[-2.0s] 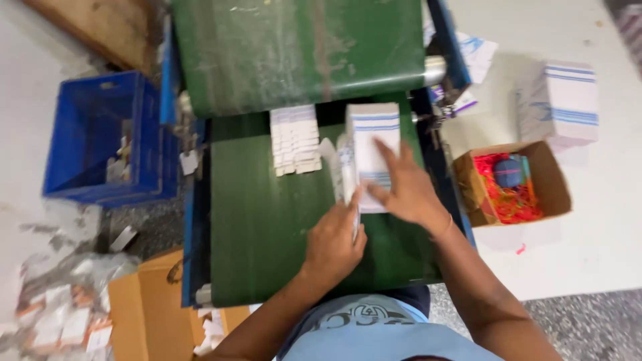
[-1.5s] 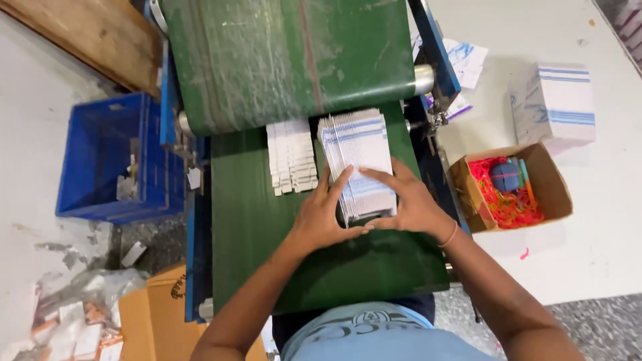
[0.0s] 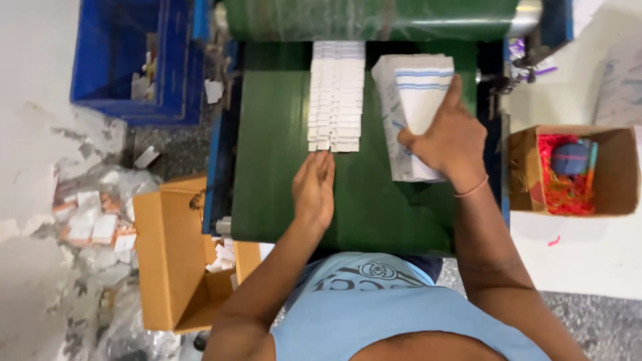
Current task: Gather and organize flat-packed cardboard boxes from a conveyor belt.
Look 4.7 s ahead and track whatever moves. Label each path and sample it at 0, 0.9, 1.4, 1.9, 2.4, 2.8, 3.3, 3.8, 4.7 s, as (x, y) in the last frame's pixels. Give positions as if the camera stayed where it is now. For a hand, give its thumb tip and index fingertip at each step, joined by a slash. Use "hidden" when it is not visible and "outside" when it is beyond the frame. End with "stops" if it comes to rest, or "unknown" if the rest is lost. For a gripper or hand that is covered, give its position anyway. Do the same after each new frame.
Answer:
stack of flat white and blue cartons: (414, 115) (425, 113) (424, 108) (432, 105) (427, 141) (387, 189) (474, 175) (479, 182) (465, 207)
small batch of flat white cartons: (336, 100) (349, 121) hidden hidden hidden hidden hidden hidden hidden
left hand: (318, 159)/(320, 151) (338, 174)/(334, 155) (408, 185)/(406, 91) (421, 184)/(402, 91) (415, 159)/(373, 113) (382, 195)/(377, 167) (443, 92)/(446, 101) (447, 117)/(450, 115) (481, 136)/(491, 119)
right hand: (402, 133)/(465, 75) (410, 127)/(484, 79) (414, 168)/(434, 102) (401, 130)/(465, 62) (442, 154)/(468, 87) (398, 203)/(384, 173) (498, 213)/(469, 173) (501, 221)/(476, 182) (485, 249)/(464, 195)

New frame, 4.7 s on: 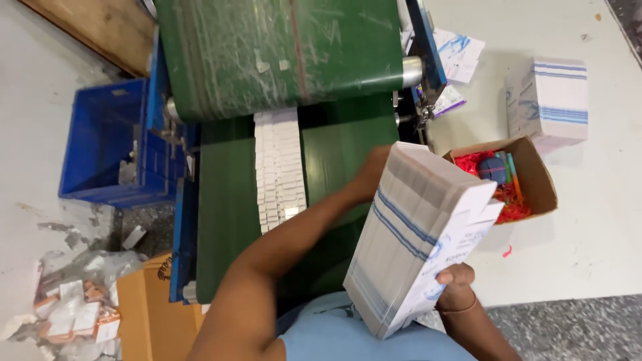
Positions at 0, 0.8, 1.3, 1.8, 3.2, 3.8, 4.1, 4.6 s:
stack of flat white and blue cartons: (419, 239) (372, 239) (352, 234) (333, 223) (368, 179) (513, 200) outside outside
red rubber band: hidden hidden hidden hidden (364, 192) (510, 218) outside hidden
left hand: (414, 173)/(420, 157) (274, 198)/(284, 200) (284, 212)/(287, 213) (296, 213)/(308, 195) (315, 234)/(297, 208) (481, 267)/(470, 204) (495, 292)/(511, 260) (474, 285)/(482, 269)
right hand: (445, 277)/(417, 227) (398, 263)/(360, 206) (377, 260)/(350, 228) (346, 246)/(344, 194) (371, 206)/(368, 166) (487, 271)/(488, 229) outside outside

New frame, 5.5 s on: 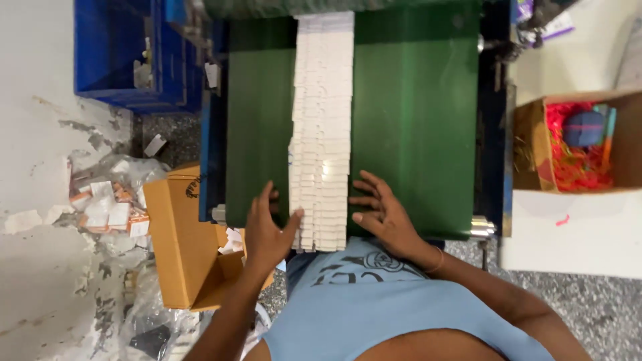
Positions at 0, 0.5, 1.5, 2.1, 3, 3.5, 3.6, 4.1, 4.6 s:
stack of flat white and blue cartons: (322, 140) (329, 115) (333, 98) (328, 94) (331, 100) (336, 109) (333, 115) (333, 123) (332, 123)
left hand: (302, 209)/(276, 183) (318, 127)/(304, 107) (322, 127)/(297, 98) (322, 130)/(297, 101) (325, 141)/(299, 109) (327, 157)/(303, 124) (326, 163)/(302, 129) (325, 176)/(300, 140) (314, 171)/(300, 139)
right hand: (357, 218)/(363, 174) (334, 137)/(358, 105) (405, 238)/(405, 235) (417, 252)/(421, 254) (420, 206)/(417, 195) (410, 209)/(408, 196) (409, 211)/(407, 198) (407, 272)/(392, 251) (371, 180)/(367, 169)

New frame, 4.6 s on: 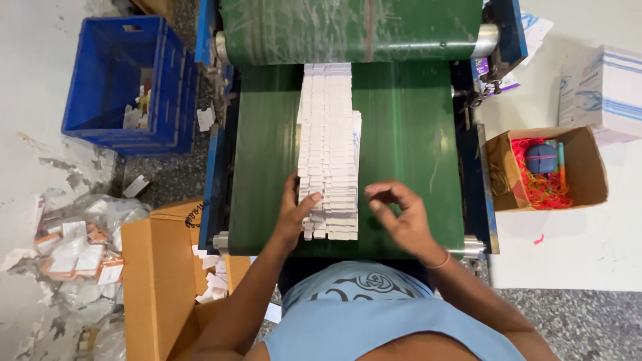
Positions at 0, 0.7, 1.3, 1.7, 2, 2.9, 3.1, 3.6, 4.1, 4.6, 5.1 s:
stack of flat white and blue cartons: (329, 158) (327, 183) (392, 130) (397, 119) (403, 113) (405, 126) (401, 129) (396, 130) (393, 118) (401, 118) (402, 134)
small batch of flat white cartons: hidden hidden (330, 112) (330, 112) (330, 112) (330, 112) (330, 112) (330, 112) (334, 110) (324, 135) (341, 154)
left hand: (318, 197)/(302, 171) (317, 195)/(302, 164) (381, 213)/(388, 134) (390, 196)/(388, 108) (394, 174)/(381, 92) (403, 199)/(379, 119) (385, 188)/(372, 147) (301, 165)/(292, 158) (307, 124)/(319, 125) (303, 126)/(309, 118) (316, 194)/(316, 172)
right hand: (374, 201)/(370, 191) (334, 193)/(342, 145) (399, 180)/(425, 111) (398, 184)/(409, 126) (402, 179)/(410, 121) (391, 146)/(436, 84) (393, 148)/(434, 87) (387, 148)/(423, 90) (385, 134)/(420, 76) (395, 131)/(435, 73) (389, 150)/(430, 97)

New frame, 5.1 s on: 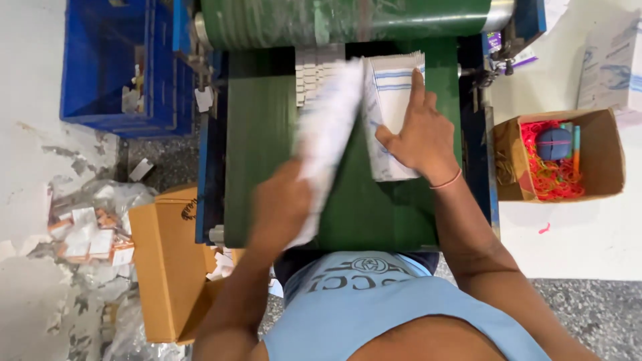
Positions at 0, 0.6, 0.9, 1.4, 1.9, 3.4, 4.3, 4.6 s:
stack of flat white and blue cartons: (395, 115) (401, 105) (399, 97) (400, 98) (410, 99) (542, 233) (575, 210) (521, 203)
left hand: (305, 183)/(305, 160) (379, 179)/(377, 93) (385, 176)/(381, 93) (386, 170)/(384, 89) (396, 173)/(372, 97) (557, 176)/(556, 168) (494, 198)/(499, 189) (458, 138)/(461, 153)
right hand: (382, 134)/(425, 72) (389, 175)/(403, 113) (386, 164)/(400, 101) (395, 163)/(401, 106) (391, 118)/(450, 52) (530, 268)/(514, 220) (556, 251)/(539, 198) (518, 239)/(500, 190)

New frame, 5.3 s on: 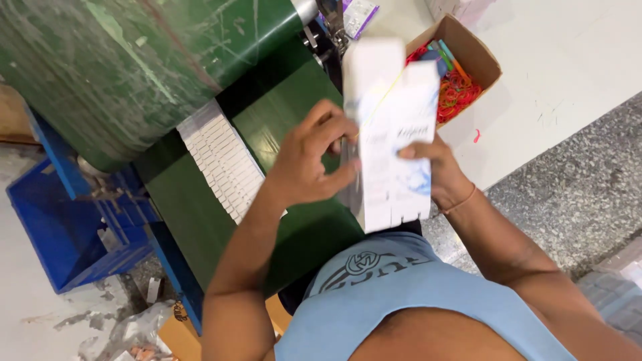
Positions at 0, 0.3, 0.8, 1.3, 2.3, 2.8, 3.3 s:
stack of flat white and blue cartons: (391, 135) (380, 110) (411, 103) (370, 106) (573, 66) (444, 147) (444, 147)
row of overlapping flat white cartons: (223, 160) (223, 160) (223, 160) (223, 160) (223, 160) (223, 160) (235, 178)
yellow rubber band: (383, 98) (380, 115) (406, 115) (366, 109) hidden hidden hidden
left hand: (358, 160)/(354, 139) (353, 193)/(330, 191) (335, 178)/(315, 151) (374, 158)/(371, 131) (408, 178)/(414, 164) (250, 233)/(226, 218) (240, 204)/(239, 194)
right hand: (405, 159)/(380, 126) (395, 114)/(372, 93) (410, 132)/(404, 93) (391, 170)/(409, 96) (528, 99)/(607, 68) (330, 207)/(320, 181) (247, 205)/(249, 171)

